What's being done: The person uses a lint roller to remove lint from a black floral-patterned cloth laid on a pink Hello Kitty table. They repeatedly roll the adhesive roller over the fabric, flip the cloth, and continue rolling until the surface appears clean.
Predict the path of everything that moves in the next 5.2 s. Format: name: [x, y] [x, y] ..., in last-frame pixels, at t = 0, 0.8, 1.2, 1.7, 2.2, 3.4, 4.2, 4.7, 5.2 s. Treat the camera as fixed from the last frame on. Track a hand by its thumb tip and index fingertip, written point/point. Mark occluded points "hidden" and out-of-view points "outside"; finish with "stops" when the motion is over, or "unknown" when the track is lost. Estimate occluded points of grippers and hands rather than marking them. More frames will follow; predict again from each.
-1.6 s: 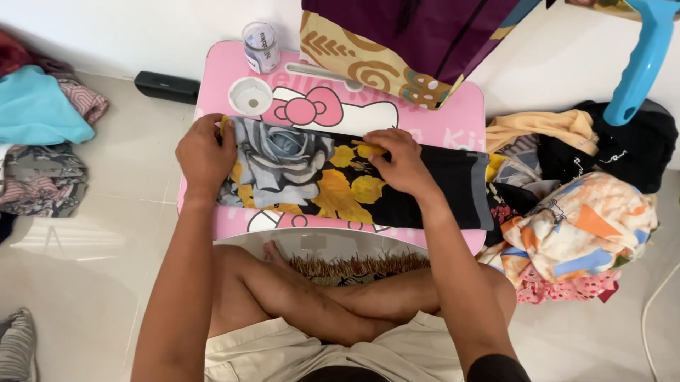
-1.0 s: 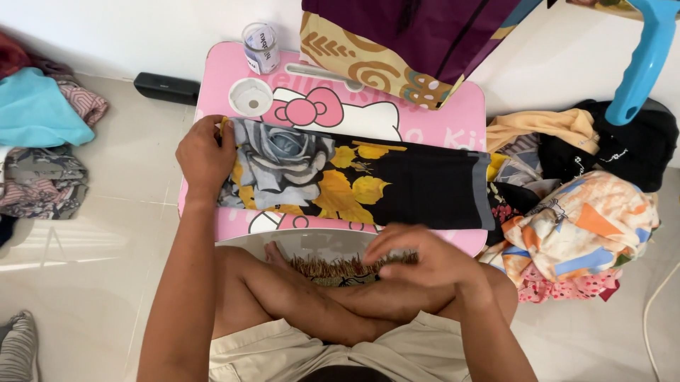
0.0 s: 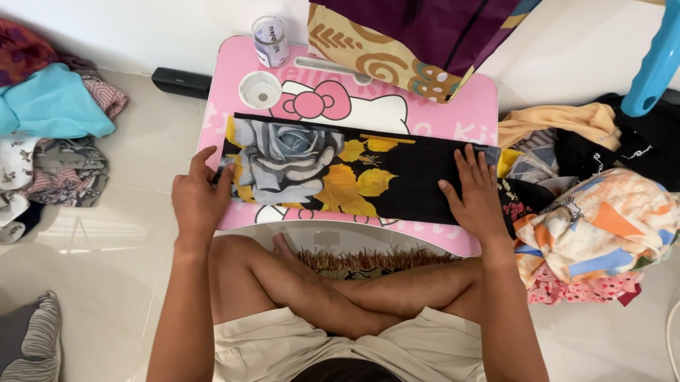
black floral cloth: [357, 173] [359, 174] [358, 178] [358, 177] [355, 178] [351, 169] [355, 170] [359, 109] [355, 161]
left hand: [231, 169]/[213, 152] [354, 164]/[354, 152] [350, 148]/[348, 142] [349, 133]/[349, 130] [309, 127]/[302, 115] [241, 121]/[240, 116] [239, 119]/[236, 110] [192, 91]/[180, 79] [222, 178]/[221, 175]
right hand: [440, 183]/[454, 153] [401, 175]/[405, 152] [408, 156]/[407, 149] [411, 144]/[412, 142] [439, 141]/[451, 144] [474, 150]/[481, 149] [481, 152]/[484, 144] [551, 145]/[565, 139] [480, 212]/[475, 211]

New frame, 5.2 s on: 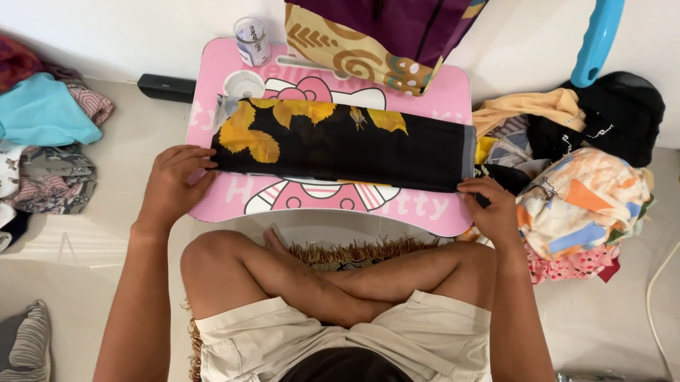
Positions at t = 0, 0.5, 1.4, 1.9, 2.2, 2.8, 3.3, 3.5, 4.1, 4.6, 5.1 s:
black floral cloth: [342, 143] [337, 160] [328, 155] stops
blue lint roller: [608, 13] [608, 13] [608, 13] [608, 13] [608, 13] [608, 13] [608, 13] outside [404, 155] [435, 195] [407, 148]
left hand: [216, 170]/[214, 167] [224, 176]/[216, 176] [226, 122]/[210, 110] [322, 156]/[315, 131] [337, 169]/[325, 136] [339, 172]/[320, 134] [331, 186]/[314, 144] [330, 187]/[315, 145] [323, 177]/[315, 149] [321, 181]/[312, 151] [391, 219]/[376, 170]
right hand: [463, 191]/[458, 190] [462, 195]/[460, 188] [331, 176]/[338, 140] [350, 163]/[361, 128] [360, 164]/[375, 130] [428, 155]/[452, 129] [626, 90]/[642, 73] [563, 40]/[627, 14] [423, 177]/[423, 151] [459, 207]/[448, 190] [431, 171]/[432, 140]

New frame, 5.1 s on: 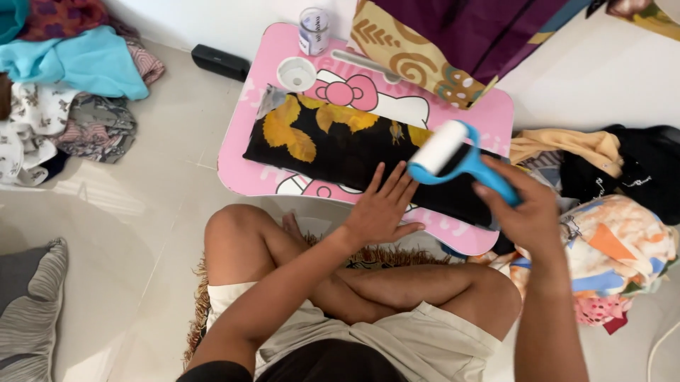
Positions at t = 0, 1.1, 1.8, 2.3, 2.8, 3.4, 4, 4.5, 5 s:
blue lint roller: [463, 161] [307, 141] [279, 116] [319, 165] [263, 147] [400, 121] [476, 165] [392, 151] [488, 209]
left hand: [426, 227]/[419, 177] [450, 214]/[439, 187] [423, 217]/[414, 196] [439, 201]/[431, 198] [436, 205]/[434, 172] [331, 134]/[327, 107] [334, 140]/[323, 105] [336, 142]/[326, 108] [332, 148]/[324, 111]
right hand: [479, 188]/[486, 158] [335, 158]/[320, 136] [308, 131]/[289, 112] [344, 177]/[324, 155] [290, 158]/[271, 142] [415, 138]/[416, 119] [495, 179]/[493, 166] [410, 162]/[407, 140] [504, 227]/[506, 209]

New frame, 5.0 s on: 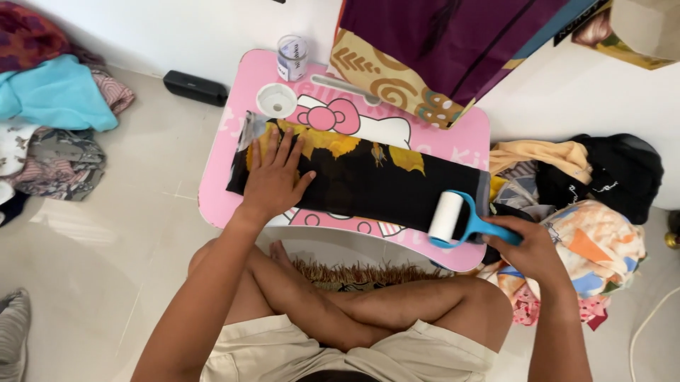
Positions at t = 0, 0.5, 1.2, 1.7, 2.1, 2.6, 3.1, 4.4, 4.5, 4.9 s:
blue lint roller: [467, 222] [432, 161] [436, 195] [502, 238] [443, 167] [484, 191] [470, 217] [422, 202] [418, 208] [495, 241]
left hand: [313, 172]/[302, 136] [376, 179]/[363, 145] [371, 180]/[354, 143] [370, 180]/[356, 142] [372, 178]/[355, 141] [370, 180]/[353, 142] [369, 180]/[351, 143] [368, 181]/[351, 144] [368, 182]/[351, 144] [362, 181]/[348, 142]
right hand: [484, 238]/[484, 219] [446, 171]/[447, 155] [453, 209]/[451, 190] [518, 253]/[519, 235] [457, 176]/[459, 161] [497, 204]/[501, 189] [484, 233]/[486, 216] [437, 215]/[434, 200] [433, 220]/[430, 204] [511, 258]/[512, 241]

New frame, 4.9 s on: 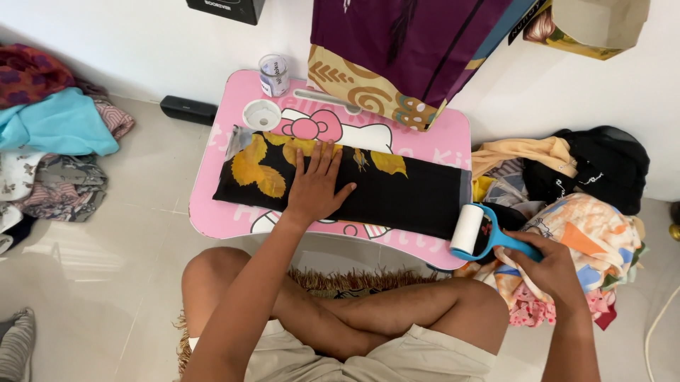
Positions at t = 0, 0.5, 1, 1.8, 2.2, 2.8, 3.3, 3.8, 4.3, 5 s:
blue lint roller: [489, 236] [429, 168] [304, 163] [330, 208] [254, 195] [317, 170] [245, 148] [290, 202] [252, 172] [254, 156]
left hand: [355, 184]/[340, 149] [407, 204]/[394, 167] [409, 219]/[397, 203] [419, 225]/[411, 184] [420, 221]/[411, 182] [418, 220]/[412, 202] [427, 222]/[417, 180] stops
right hand: [506, 251]/[506, 235] [447, 182]/[448, 160] [319, 171]/[312, 156] [348, 216]/[336, 200] [272, 202]/[262, 190] [335, 180]/[325, 164] [264, 153]/[253, 140] [304, 207]/[293, 189] [270, 183]/[260, 165] [271, 168]/[263, 148]

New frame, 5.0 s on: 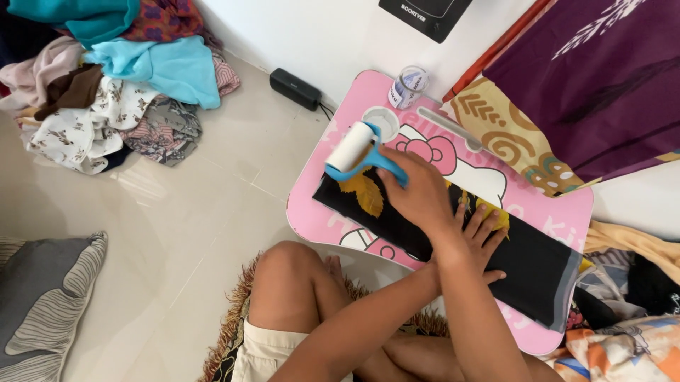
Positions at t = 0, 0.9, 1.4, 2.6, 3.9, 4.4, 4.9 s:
blue lint roller: [367, 155] [364, 180] [444, 164] [457, 204] [547, 241] [431, 212] [539, 294]
left hand: [502, 276]/[505, 229] [512, 268]/[510, 218] [383, 162]/[378, 133] [378, 166]/[366, 132] [365, 159]/[362, 129] [363, 160]/[359, 132] [362, 162]/[358, 133]
right hand: [380, 173]/[378, 150] [378, 197]/[378, 170] [455, 182]/[460, 162] [471, 221]/[468, 201] [570, 259]/[566, 238] [446, 225]/[442, 204] [553, 315]/[549, 292]

